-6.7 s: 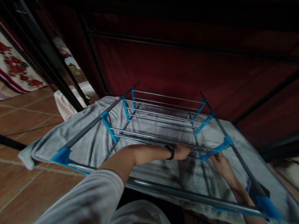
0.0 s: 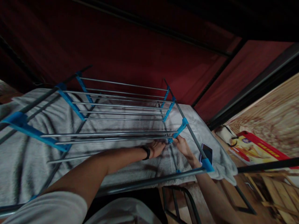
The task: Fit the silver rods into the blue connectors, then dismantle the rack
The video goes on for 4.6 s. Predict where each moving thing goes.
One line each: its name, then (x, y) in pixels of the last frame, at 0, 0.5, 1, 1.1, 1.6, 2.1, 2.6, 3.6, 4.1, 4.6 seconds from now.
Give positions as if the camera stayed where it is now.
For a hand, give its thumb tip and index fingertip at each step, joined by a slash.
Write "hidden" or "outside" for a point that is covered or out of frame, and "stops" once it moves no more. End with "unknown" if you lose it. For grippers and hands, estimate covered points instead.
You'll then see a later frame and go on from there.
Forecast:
silver rod: (111, 151) (113, 149) (115, 148) (115, 147) (116, 147) (116, 147) (116, 146) (119, 146) (117, 144) (111, 155)
right hand: (174, 139)/(172, 138) (174, 139)/(172, 137) (174, 139)/(172, 137) (174, 139)/(172, 137) (174, 139)/(172, 137) (174, 139)/(172, 136) (173, 139)/(172, 137) (174, 139)/(171, 137) (176, 139)/(174, 135) (171, 135)/(166, 129)

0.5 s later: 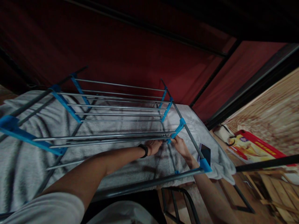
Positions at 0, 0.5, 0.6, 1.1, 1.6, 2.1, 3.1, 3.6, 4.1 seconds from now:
metal rack with blue connectors: (121, 129) (121, 129) (122, 129) (123, 129) (122, 128) (122, 129) (122, 128) (120, 135) (120, 135)
silver rod: (110, 152) (112, 150) (113, 150) (113, 149) (113, 149) (113, 148) (116, 149) (114, 146) (107, 158)
right hand: (172, 140)/(170, 138) (172, 140)/(170, 138) (172, 140)/(170, 138) (172, 140)/(170, 138) (172, 140)/(170, 137) (172, 140)/(170, 138) (172, 140)/(170, 138) (174, 139)/(172, 135) (167, 136)/(162, 131)

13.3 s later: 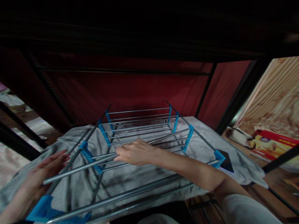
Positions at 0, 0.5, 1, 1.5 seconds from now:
silver rod: (128, 152) (133, 154) (136, 152) (145, 143)
left hand: (67, 160)/(66, 153) (71, 154)/(75, 144) (73, 155)/(77, 145) (76, 149)/(82, 145)
right hand: (115, 161)/(120, 154) (115, 164)/(120, 158) (116, 161)/(121, 156) (119, 152)/(122, 151)

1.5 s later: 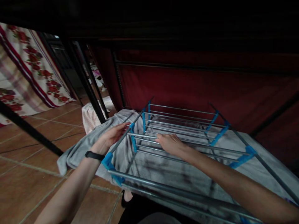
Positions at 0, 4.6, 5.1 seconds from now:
left hand: (128, 125)/(131, 124) (136, 119)/(140, 126) (136, 119)/(140, 126)
right hand: (157, 141)/(158, 141) (245, 152)/(242, 150) unknown

